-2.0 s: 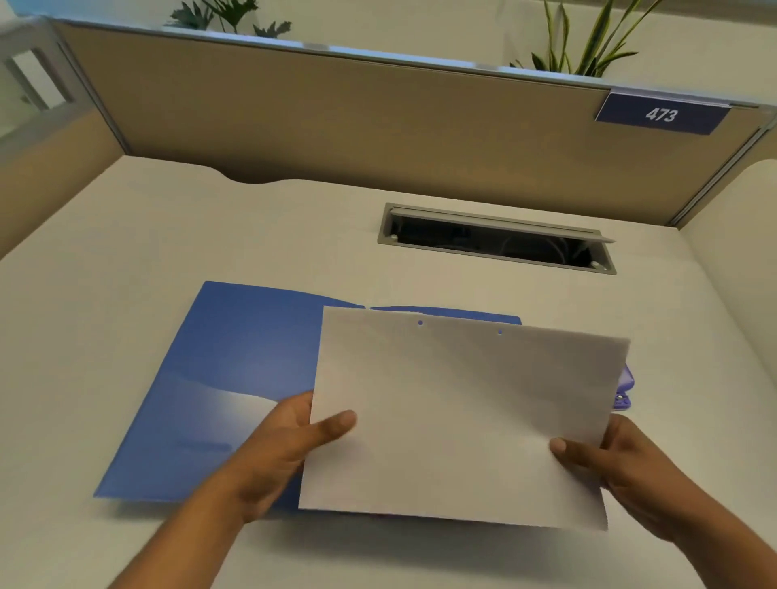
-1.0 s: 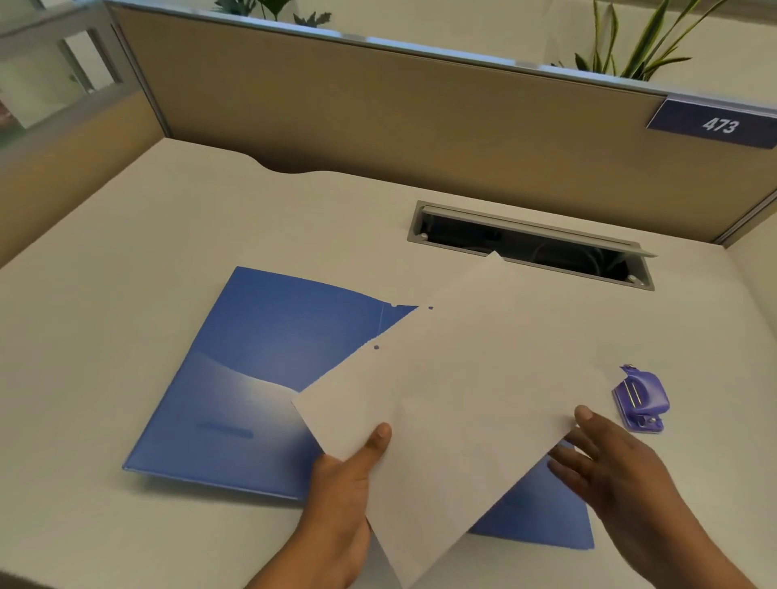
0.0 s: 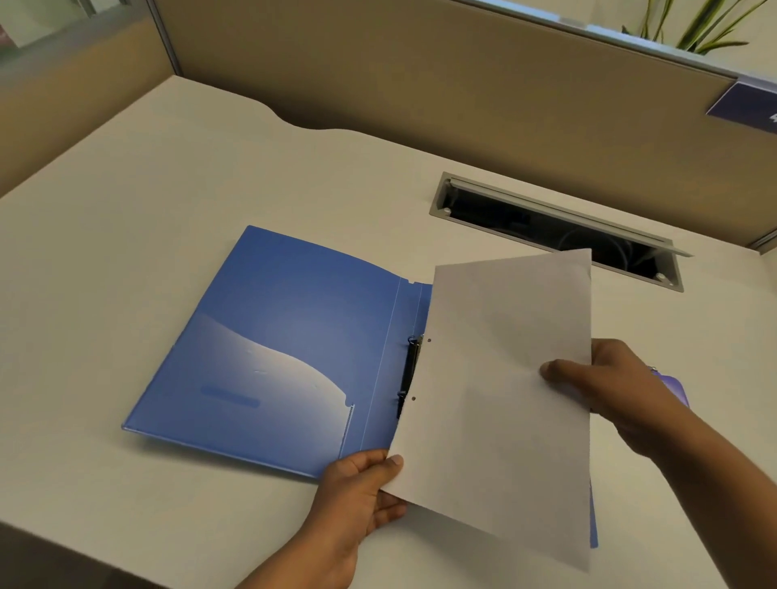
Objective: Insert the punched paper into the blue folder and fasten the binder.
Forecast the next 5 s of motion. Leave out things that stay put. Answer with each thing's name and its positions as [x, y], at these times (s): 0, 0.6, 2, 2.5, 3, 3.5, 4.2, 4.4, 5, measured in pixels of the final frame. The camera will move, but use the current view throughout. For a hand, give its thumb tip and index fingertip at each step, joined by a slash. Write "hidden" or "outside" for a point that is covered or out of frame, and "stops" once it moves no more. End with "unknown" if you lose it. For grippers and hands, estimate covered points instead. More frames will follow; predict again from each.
stack of white punched paper: [504, 401] [505, 392] [508, 397] [510, 391] [507, 387] [508, 385] [491, 405] [490, 399] [490, 399]
left hand: [402, 462]/[404, 459] [407, 454]/[410, 454] [421, 408]/[426, 426] [423, 365]/[425, 357] [429, 346]/[432, 329] [436, 338]/[439, 325] [425, 358]/[403, 327] [390, 374]/[389, 379] [399, 398]/[404, 395]
right hand: [544, 367]/[540, 364] [536, 356]/[538, 349] [543, 363]/[546, 360] [541, 355]/[543, 349] [541, 356]/[538, 354] [543, 347]/[537, 353] [543, 400]/[563, 403] [525, 396]/[539, 383] [432, 406]/[428, 400]

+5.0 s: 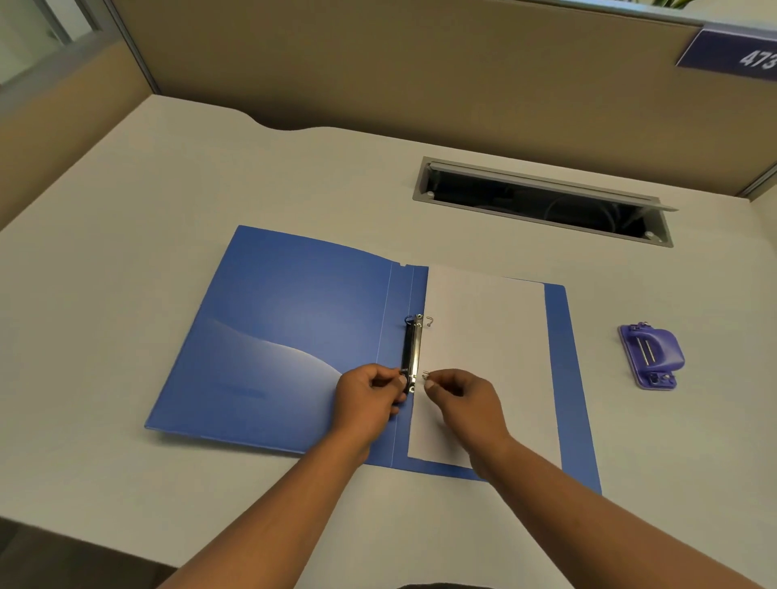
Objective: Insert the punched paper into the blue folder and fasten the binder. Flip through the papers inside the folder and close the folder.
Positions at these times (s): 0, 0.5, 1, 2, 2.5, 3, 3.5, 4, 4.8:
left hand: [397, 376]/[402, 373] [404, 384]/[407, 374] [414, 376]/[402, 370] [435, 380]/[432, 309] [429, 383]/[428, 301] [430, 380]/[429, 301] [430, 380]/[423, 324] [449, 385]/[423, 303] [512, 467]/[505, 416]
right hand: [429, 381]/[425, 375] [412, 415]/[422, 368] [427, 409]/[444, 378] [439, 411]/[438, 394] [442, 409]/[441, 391] [443, 409]/[443, 389] [442, 410]/[443, 391] [472, 399]/[470, 384] [559, 457]/[548, 457]

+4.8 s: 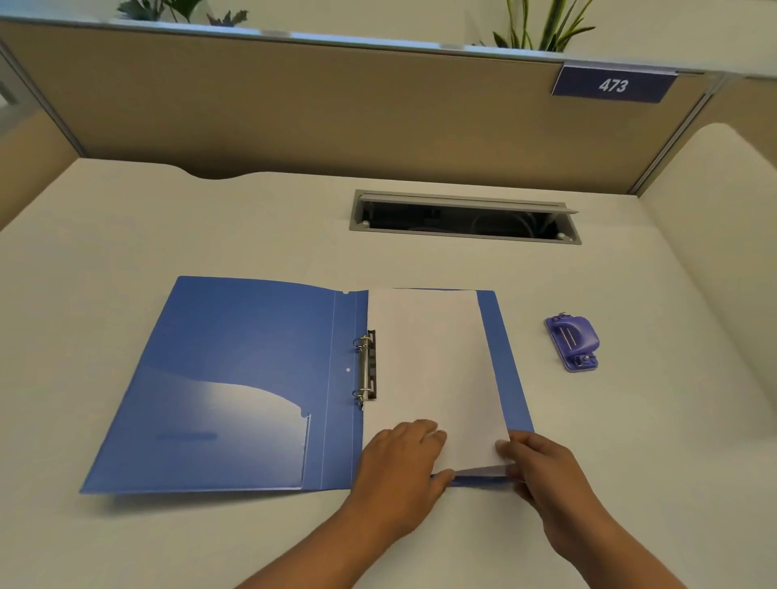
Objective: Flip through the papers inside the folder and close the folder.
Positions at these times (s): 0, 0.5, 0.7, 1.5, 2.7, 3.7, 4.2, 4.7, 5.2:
stack of white punched paper: [431, 379] [432, 378] [435, 379] [383, 383] [377, 384] [393, 374] [380, 383] [382, 380] [383, 371]
left hand: [459, 464]/[449, 417] [438, 415]/[441, 413] [414, 407]/[414, 413] [297, 460]/[295, 477] [348, 431]/[321, 389] [310, 361]/[299, 386] [263, 400]/[256, 425] [282, 430]/[302, 406] [291, 373]/[292, 378]
right hand: [500, 446]/[490, 448] [484, 415]/[473, 433] [486, 437]/[478, 445] [491, 459]/[483, 464] [488, 440]/[481, 439] [465, 415]/[465, 422] [478, 442]/[472, 444] [430, 434]/[440, 389] [372, 427]/[370, 369]

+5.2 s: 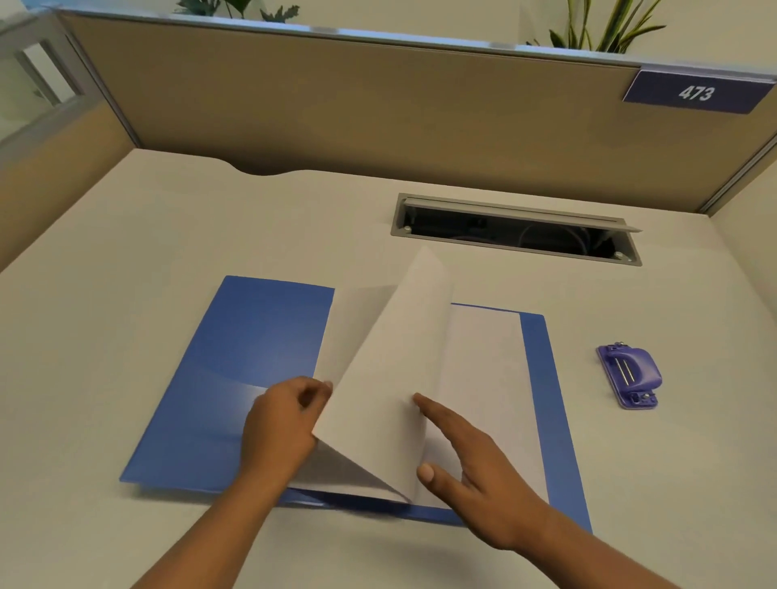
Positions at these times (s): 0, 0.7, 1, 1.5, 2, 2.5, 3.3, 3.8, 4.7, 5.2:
stack of white punched paper: [425, 395] [419, 395] [420, 399] [415, 399] [412, 396] [384, 384] [362, 385] [370, 387] [469, 411] hidden
blue ring binder folder: [367, 395] [367, 395] [367, 395] [367, 395] [367, 395] [367, 395] [367, 395] [367, 395] [381, 391] [486, 408]
left hand: [329, 387]/[329, 392] [374, 406]/[373, 371] [379, 424]/[366, 393] [407, 445]/[365, 393] [399, 446]/[359, 393] [341, 427]/[307, 394] [324, 486]/[332, 489] [346, 478]/[334, 473] [244, 478]/[276, 457] [464, 464]/[435, 395]
right hand: [420, 466]/[415, 395] [377, 519]/[378, 433] [415, 499]/[418, 429] [532, 504]/[535, 518] [522, 468]/[493, 473] [399, 490]/[411, 404] [368, 496]/[368, 428] [437, 471]/[440, 418] [542, 490]/[538, 455] [614, 458]/[582, 462]

